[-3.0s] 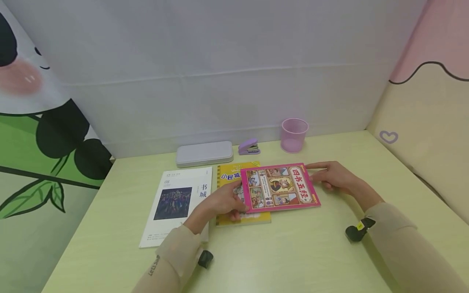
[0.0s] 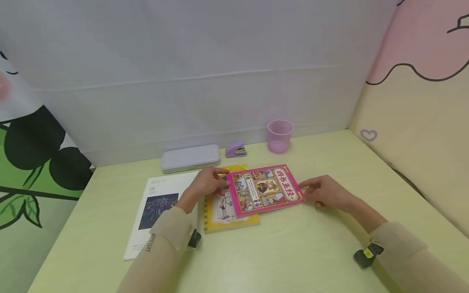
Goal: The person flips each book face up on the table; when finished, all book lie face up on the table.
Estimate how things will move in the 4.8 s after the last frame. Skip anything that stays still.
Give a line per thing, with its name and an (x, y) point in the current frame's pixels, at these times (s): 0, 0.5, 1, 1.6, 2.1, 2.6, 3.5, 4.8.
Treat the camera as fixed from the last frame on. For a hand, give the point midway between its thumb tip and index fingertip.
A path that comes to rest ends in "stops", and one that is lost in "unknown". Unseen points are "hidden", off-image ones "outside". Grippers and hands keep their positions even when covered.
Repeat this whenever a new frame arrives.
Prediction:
pink illustrated book: (265, 190) (265, 189) (265, 191) (267, 193) (270, 196) (273, 196) (279, 195) (285, 195)
left hand: (224, 177) (224, 178) (224, 184) (225, 192) (231, 199) (240, 201) (247, 203) (257, 209)
right hand: (293, 192) (293, 192) (295, 188) (297, 185) (297, 182) stops

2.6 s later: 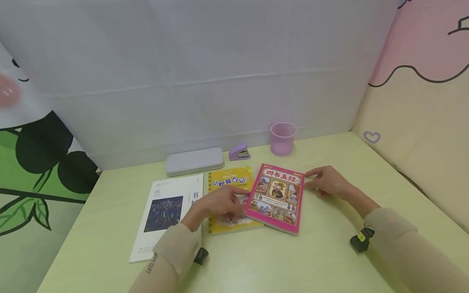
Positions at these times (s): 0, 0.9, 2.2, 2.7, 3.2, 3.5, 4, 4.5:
pink illustrated book: (276, 198) (283, 197) (288, 197) (289, 195) (289, 193) stops
left hand: (244, 203) (251, 206) (261, 211) (264, 209) stops

